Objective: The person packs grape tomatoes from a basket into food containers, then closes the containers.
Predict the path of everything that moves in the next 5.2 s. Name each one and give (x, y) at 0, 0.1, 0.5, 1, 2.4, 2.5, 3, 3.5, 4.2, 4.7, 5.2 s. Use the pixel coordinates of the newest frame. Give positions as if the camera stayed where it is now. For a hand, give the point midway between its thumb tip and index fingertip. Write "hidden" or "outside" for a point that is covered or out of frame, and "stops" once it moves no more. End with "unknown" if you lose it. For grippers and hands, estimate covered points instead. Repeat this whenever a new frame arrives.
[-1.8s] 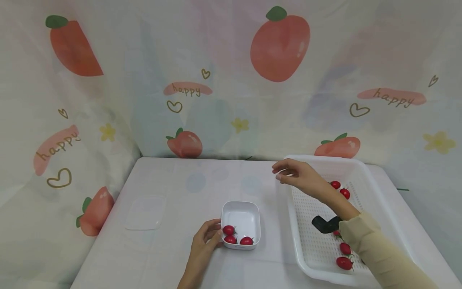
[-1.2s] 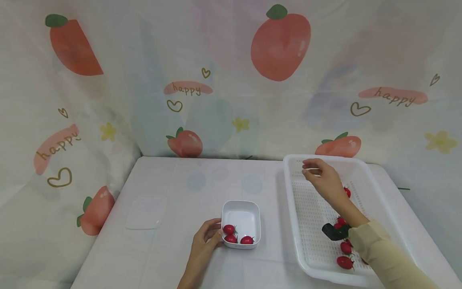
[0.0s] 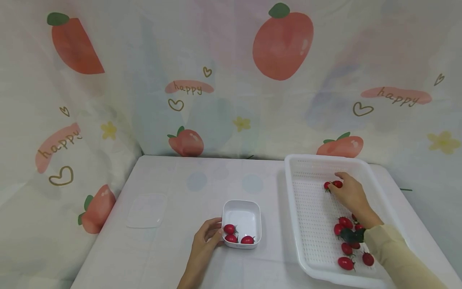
red grape tomato: (337, 185) (337, 185) (337, 185) (336, 185) (341, 181) (342, 180) (344, 173) (327, 169) (305, 174) (289, 181) (274, 189)
right hand: (341, 180) (341, 181) (345, 185) (345, 187) (347, 183) (347, 182) (350, 175) (335, 169) (314, 175) (298, 181) (282, 190)

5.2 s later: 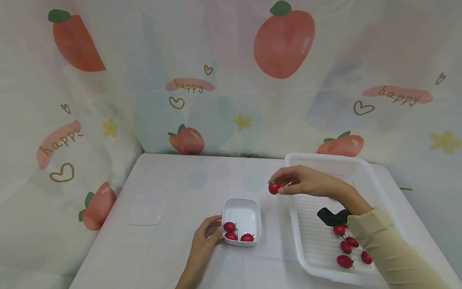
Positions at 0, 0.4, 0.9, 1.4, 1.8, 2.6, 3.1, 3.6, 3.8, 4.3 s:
red grape tomato: (274, 188) (262, 199) (250, 213) (245, 219) (244, 226) (243, 229) (242, 229) (242, 229) (242, 227) (242, 219)
right hand: (282, 188) (269, 200) (258, 214) (253, 221) (252, 226) (251, 230) (251, 229) (250, 228) (249, 227) (253, 220)

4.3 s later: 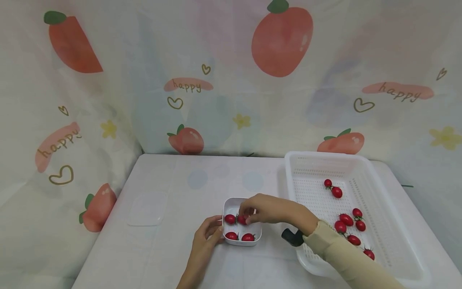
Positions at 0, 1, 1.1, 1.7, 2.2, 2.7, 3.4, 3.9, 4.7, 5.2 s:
red grape tomato: (336, 192) (336, 192) (336, 192) hidden hidden hidden (329, 187) (328, 190) (326, 190) (317, 187)
right hand: (253, 220) (277, 181) (287, 175) (318, 169) (328, 174) (336, 179) (333, 187) (332, 190) (331, 191) (321, 185)

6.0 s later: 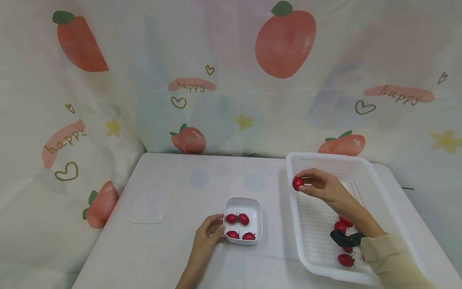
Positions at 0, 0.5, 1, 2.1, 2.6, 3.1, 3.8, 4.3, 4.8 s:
red grape tomato: (298, 184) (276, 193) (255, 207) (247, 225) stops
right hand: (306, 183) (282, 193) (261, 207) (254, 227) (254, 227) (254, 226) (253, 223) (254, 217) (265, 205)

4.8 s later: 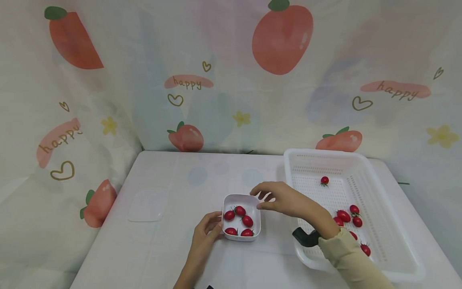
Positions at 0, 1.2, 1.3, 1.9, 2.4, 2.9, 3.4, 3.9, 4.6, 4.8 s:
small red grape tomato: (324, 180) (324, 180) (324, 180) (324, 180) (324, 179) (323, 178) (323, 180) (322, 180) (314, 177) (312, 177)
right hand: (263, 202) (315, 171) (318, 171) (330, 175) (332, 177) (329, 182) (330, 184) (327, 183) (318, 175) (316, 172)

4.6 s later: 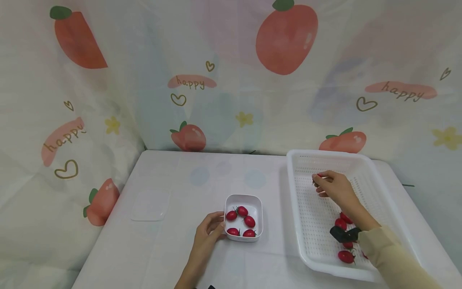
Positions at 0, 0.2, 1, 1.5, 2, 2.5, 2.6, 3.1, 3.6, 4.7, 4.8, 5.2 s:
small red grape tomato: (318, 178) (315, 178) (298, 176) (279, 191) (252, 205) (240, 213) (239, 214) (236, 219) stops
right hand: (321, 176) (319, 173) (302, 174) (284, 189) (257, 204) (245, 214) (245, 215) (244, 221) (245, 223) (246, 221) (247, 221) (257, 223)

